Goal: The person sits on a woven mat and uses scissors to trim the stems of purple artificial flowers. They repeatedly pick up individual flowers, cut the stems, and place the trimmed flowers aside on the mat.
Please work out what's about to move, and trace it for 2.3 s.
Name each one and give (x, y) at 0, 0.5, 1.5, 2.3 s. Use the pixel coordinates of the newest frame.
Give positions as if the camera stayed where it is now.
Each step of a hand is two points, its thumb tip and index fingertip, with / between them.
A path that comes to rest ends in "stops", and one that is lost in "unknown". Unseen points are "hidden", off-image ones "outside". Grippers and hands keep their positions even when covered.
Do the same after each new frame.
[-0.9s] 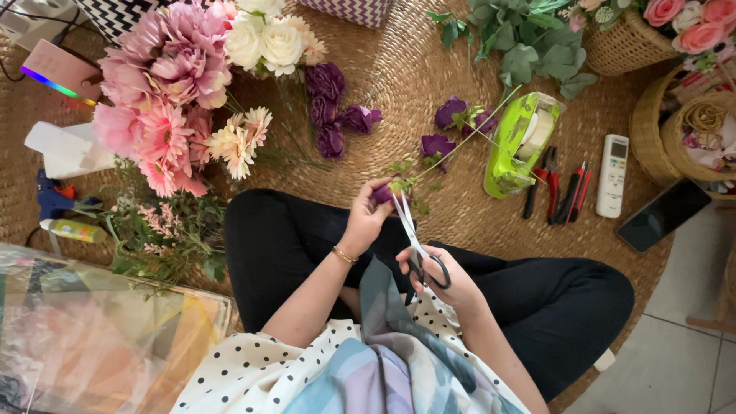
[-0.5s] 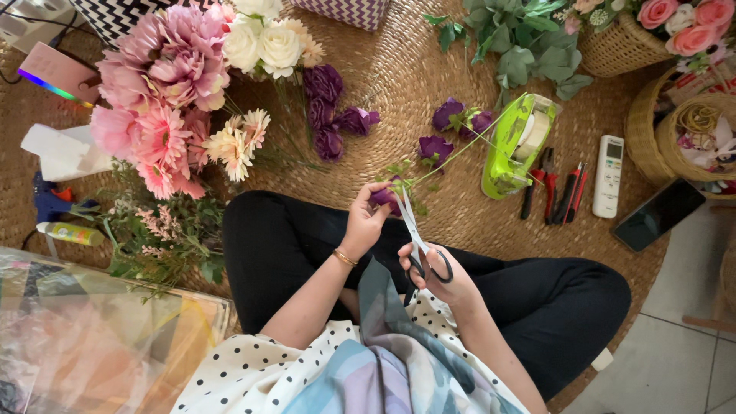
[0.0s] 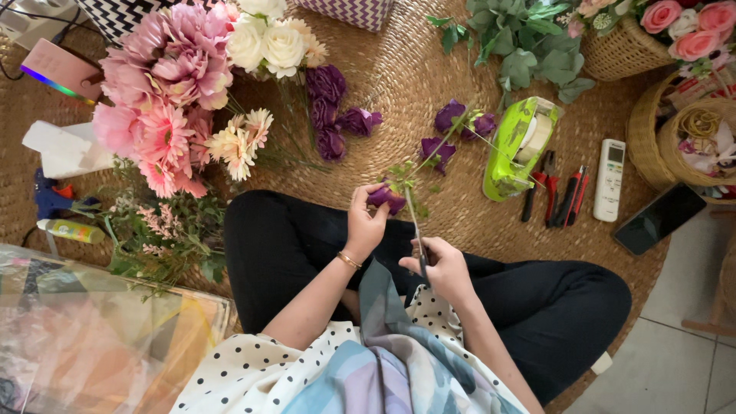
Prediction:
left hand: (388, 202)/(382, 186) (392, 206)/(387, 191) (395, 212)/(393, 197) (399, 215)/(400, 200)

